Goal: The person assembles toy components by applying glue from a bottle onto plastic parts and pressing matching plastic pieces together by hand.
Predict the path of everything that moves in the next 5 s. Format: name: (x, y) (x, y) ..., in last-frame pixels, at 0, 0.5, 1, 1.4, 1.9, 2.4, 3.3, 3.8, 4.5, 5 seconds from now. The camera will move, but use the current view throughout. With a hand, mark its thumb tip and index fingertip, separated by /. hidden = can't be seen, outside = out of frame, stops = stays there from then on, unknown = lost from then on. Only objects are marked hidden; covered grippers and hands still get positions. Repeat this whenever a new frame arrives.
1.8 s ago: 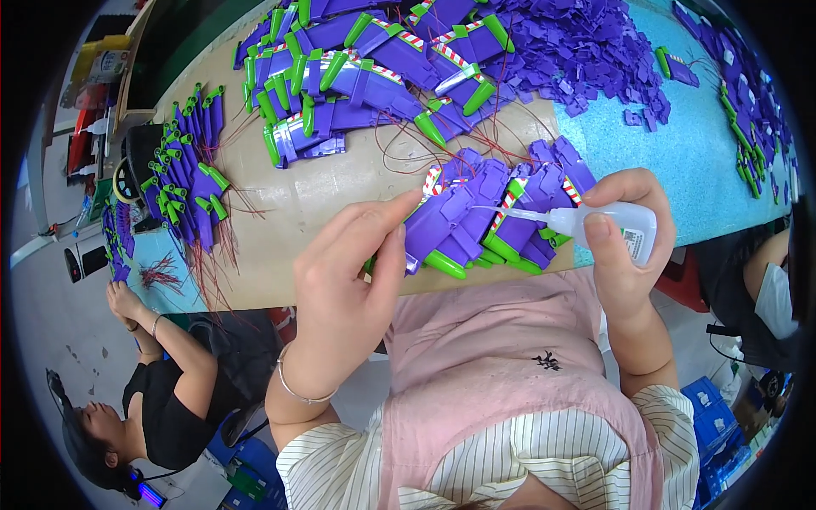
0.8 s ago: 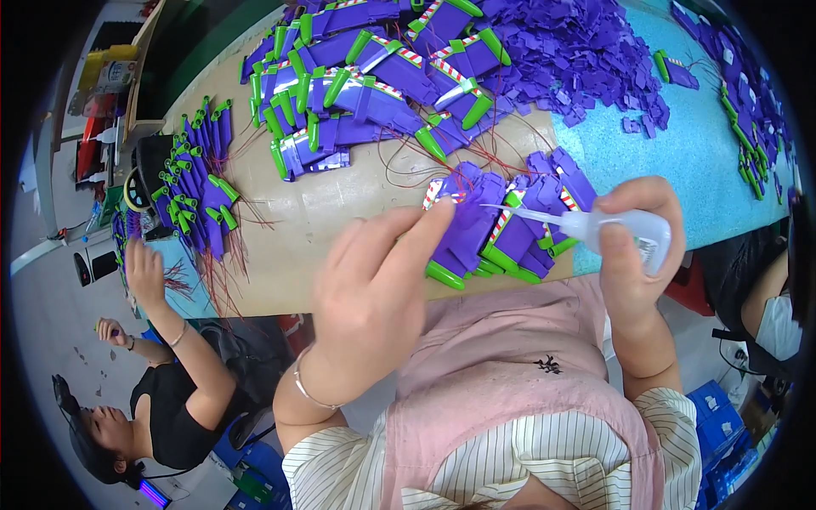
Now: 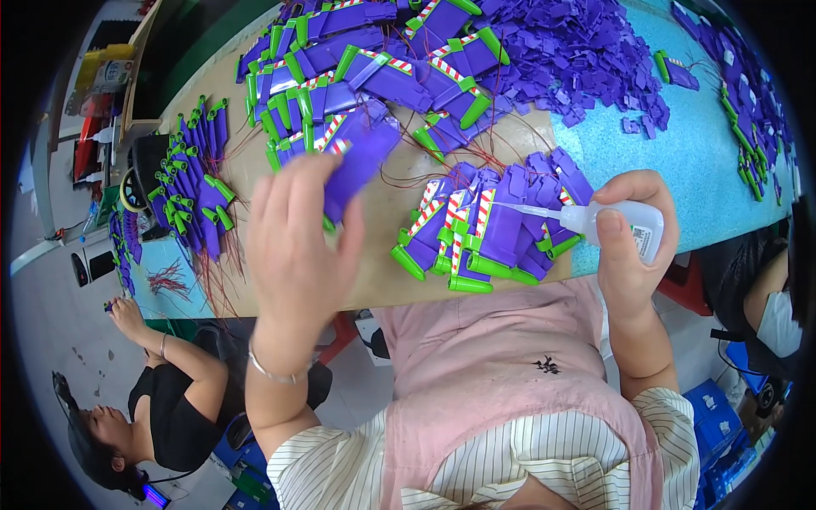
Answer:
clear glue bottle with long nozzle: (622, 228) (590, 241) (600, 235) (641, 224) (625, 226) (592, 250) (636, 229) (629, 235) (616, 249) (630, 240)
purple toy wing with green tip: (354, 172) (426, 225) (425, 227) (477, 221) (476, 224) hidden hidden hidden hidden hidden
purple toy wing with green tip: hidden hidden hidden hidden (365, 220) (431, 234) (480, 234) (480, 234) hidden hidden
purple toy wing with green tip: hidden hidden hidden hidden (350, 136) (350, 136) (350, 136) (338, 149) (427, 231) (471, 237)
left hand: (344, 201)/(334, 160) (409, 262)/(413, 212) (402, 266)/(426, 215) (466, 248)/(454, 200) (358, 246)/(346, 204) (404, 272)/(412, 218) (442, 235)/(433, 195) (335, 171)/(317, 135) (389, 272)/(411, 224) (369, 279)/(368, 223)
right hand: (590, 212)/(603, 192) (544, 236)/(561, 209) (549, 229)/(571, 199) (612, 204)/(624, 185) (592, 209)/(606, 192) (545, 246)/(564, 220) (605, 215)/(620, 191) (598, 221)/(613, 198) (571, 244)/(591, 218) (595, 229)/(611, 203)

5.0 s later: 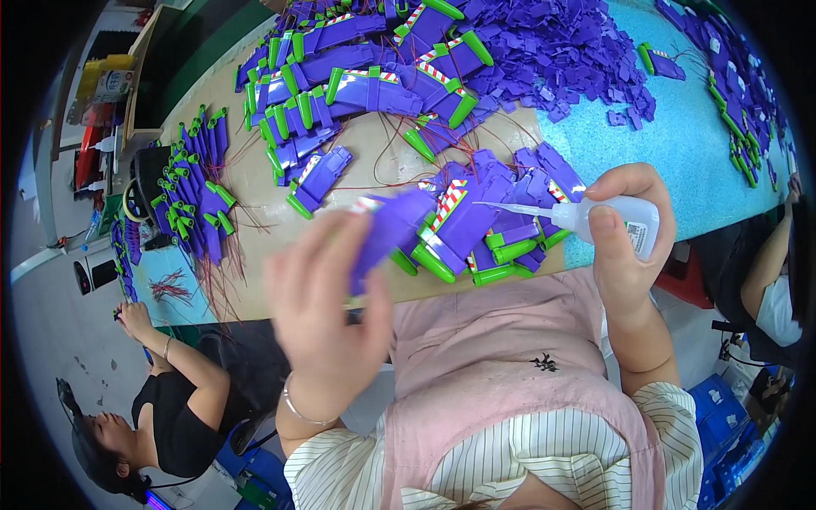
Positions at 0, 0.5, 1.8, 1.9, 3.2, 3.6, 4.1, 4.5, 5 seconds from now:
clear glue bottle with long nozzle: (618, 224) (599, 237) (693, 120) stops
purple toy wing with green tip: (386, 232) (423, 229) hidden hidden hidden hidden hidden hidden hidden
bunch of purple and green toy wings: (491, 214) (491, 214) (491, 214) (491, 214) (506, 260) (495, 234) (491, 199) hidden (703, 105)
left hand: (364, 274)/(361, 217) (392, 276)/(408, 221) (417, 226)/(399, 190) (414, 220)/(395, 186) (497, 288)/(468, 218) (481, 300)/(458, 187) (487, 271)/(468, 163) unknown
right hand: (582, 215)/(596, 189) (554, 237)/(573, 210) (663, 114)/(681, 101) (662, 114)/(679, 100) (496, 278)/(529, 205) (492, 311)/(511, 181) (487, 279)/(523, 106) unknown

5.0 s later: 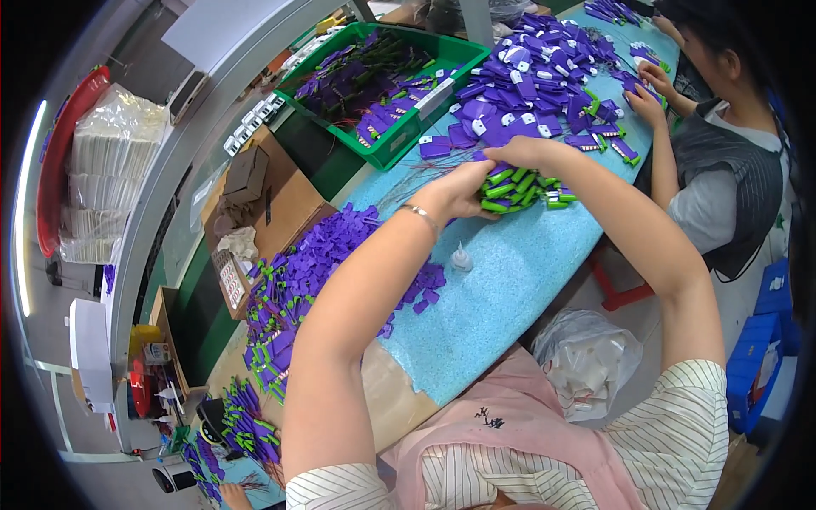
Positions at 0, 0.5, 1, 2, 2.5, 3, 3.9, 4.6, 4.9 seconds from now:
clear glue bottle with long nozzle: (460, 260) (460, 260) (460, 260) (429, 354) (424, 358) (402, 358) (408, 351) (427, 362) (427, 361)
purple toy wing with green tip: (447, 215) (450, 212) (455, 195) (455, 195) (455, 195) hidden hidden hidden hidden
purple toy wing with green tip: hidden hidden hidden (348, 380) (348, 380) (348, 380) (348, 380) (329, 373) (328, 391)
purple toy wing with green tip: hidden hidden hidden (312, 386) (339, 400) hidden hidden (339, 411) (339, 411)
left hand: (495, 159)/(512, 175) (449, 217)/(434, 194) (443, 206)/(440, 203) (318, 392)/(296, 377) (349, 410)/(331, 399) (327, 345)/(312, 326) (338, 382)/(319, 367) (330, 392)/(311, 374) (296, 404)/(289, 391)
right hand: (474, 158)/(498, 158) (488, 169)/(515, 143) (506, 232)/(493, 189) (429, 354)/(426, 328) (424, 356)/(421, 332) (399, 362)/(394, 343) (399, 358)/(398, 336) (429, 359)/(428, 334) (431, 358)/(431, 332)

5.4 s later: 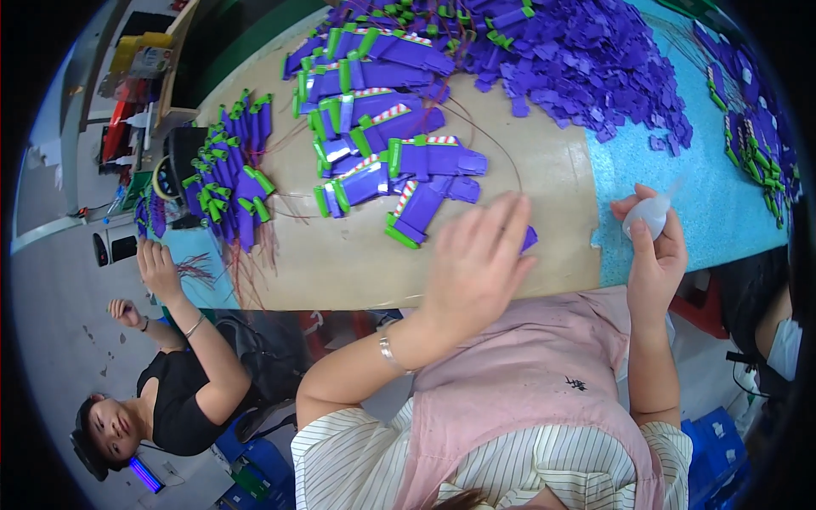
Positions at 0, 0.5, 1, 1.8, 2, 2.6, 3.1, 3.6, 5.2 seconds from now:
clear glue bottle with long nozzle: (648, 217) (582, 225) (583, 220) (612, 273) (602, 279) (587, 274) (603, 265) (647, 260) (616, 268)
left hand: (511, 256)/(517, 201) (434, 284)/(447, 264) (446, 274)/(457, 254) (486, 231)/(497, 203) (493, 228)/(507, 193) (494, 249)/(505, 236) (447, 239)/(444, 229) (482, 268)/(486, 219) (468, 264)/(492, 226)
right hand: (634, 217)/(638, 187) (576, 228)/(558, 196) (572, 222)/(558, 194) (594, 277)/(597, 245) (580, 289)/(588, 252) (608, 257)/(566, 245) (581, 276)/(585, 240) (625, 259)/(635, 235) (579, 263)/(600, 242)

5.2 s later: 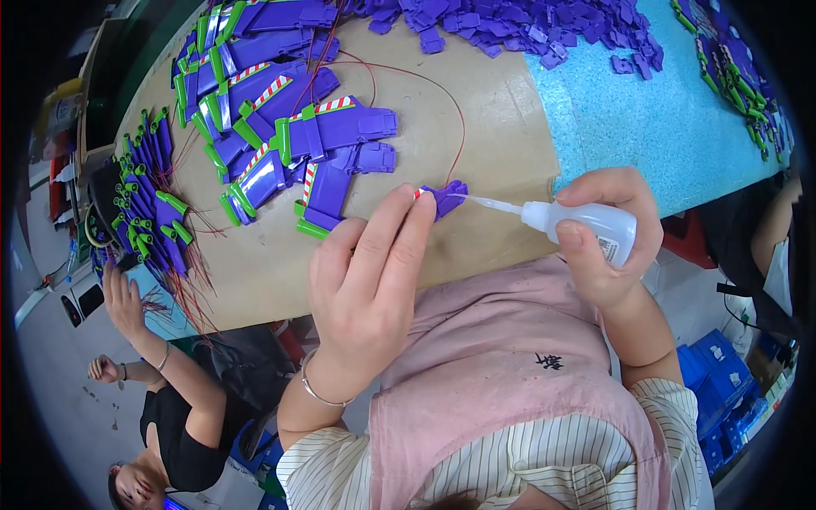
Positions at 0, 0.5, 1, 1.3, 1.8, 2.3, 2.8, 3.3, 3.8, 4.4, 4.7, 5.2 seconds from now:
clear glue bottle with long nozzle: (589, 229) (622, 212) (610, 199) (588, 193) (564, 203) (572, 200) (596, 202) (595, 205) (562, 222) (565, 218) (566, 212) (635, 189)
purple toy wing with green tip: (427, 210) (475, 205) (474, 214) stops
purple toy wing with green tip: (335, 129) (335, 129) (337, 130) (386, 193) (388, 191) (389, 195) (436, 192) stops
purple toy wing with green tip: hidden hidden hidden (278, 204) (278, 204) (278, 204) (269, 201) (278, 202) (367, 210) (368, 210) (369, 205) (466, 234)
left hand: (401, 247)/(418, 199) (458, 245)/(449, 189) (332, 162)/(320, 111) (386, 231)/(389, 185) (384, 230)/(391, 188) (386, 234)/(394, 199) (325, 237)/(289, 195) (292, 222)/(269, 177) (380, 242)/(381, 192) (369, 243)/(388, 194) (367, 241)/(385, 192) (381, 218)/(351, 180)
right hand: (539, 227)/(563, 197) (598, 201)/(610, 173) (583, 185)/(594, 160) (550, 181)/(569, 155) (516, 202)/(537, 171) (517, 200)/(542, 166) (560, 190)/(578, 161) (559, 193)/(576, 165) (516, 217)/(534, 185) (505, 223)/(532, 180) (506, 218)/(533, 177) (628, 167)/(623, 148)

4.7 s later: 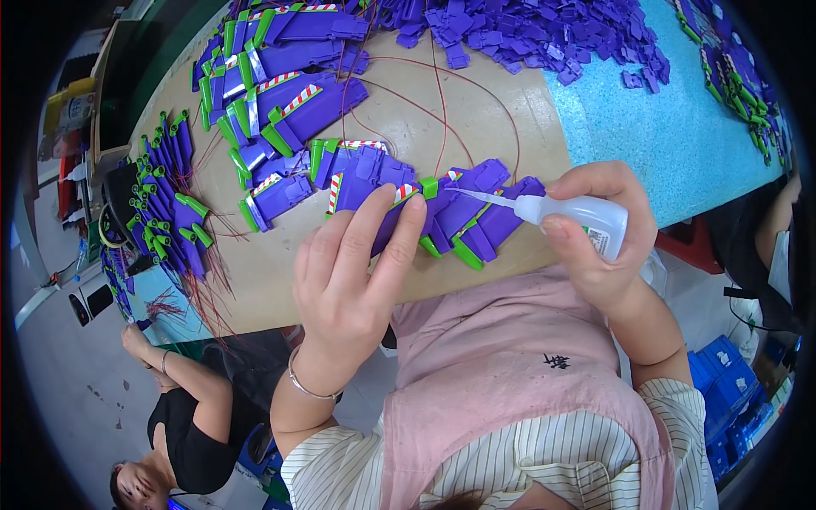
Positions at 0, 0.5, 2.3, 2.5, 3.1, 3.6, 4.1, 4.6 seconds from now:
clear glue bottle with long nozzle: (581, 222) (643, 199) (599, 204) (597, 200) (560, 217) (568, 206) (592, 186) (575, 166)
purple toy wing with green tip: (402, 214) (491, 241) stops
purple toy wing with green tip: (356, 187) (359, 186) (443, 191) (443, 191) (443, 191) (443, 191) hidden hidden
purple toy wing with green tip: (362, 163) (362, 163) (363, 174) (353, 179) (401, 203) (400, 199) (420, 179) (420, 179)
purple toy wing with green tip: (315, 113) (315, 113) (315, 113) (315, 113) (315, 113) (315, 113) (318, 111) (376, 186)
left hand: (393, 248)/(412, 202) (406, 226)/(380, 189) (357, 197)/(359, 148) (355, 206)/(340, 161) (392, 232)/(379, 180) (383, 226)/(387, 181) (348, 162)/(330, 125) (360, 217)/(350, 159)
right hand: (526, 227)/(552, 189) (637, 179)/(632, 161) (564, 190)/(583, 163) (562, 186)/(578, 160) (514, 216)/(532, 183) (516, 207)/(537, 173) (551, 178)/(568, 151) (534, 158)/(551, 131)

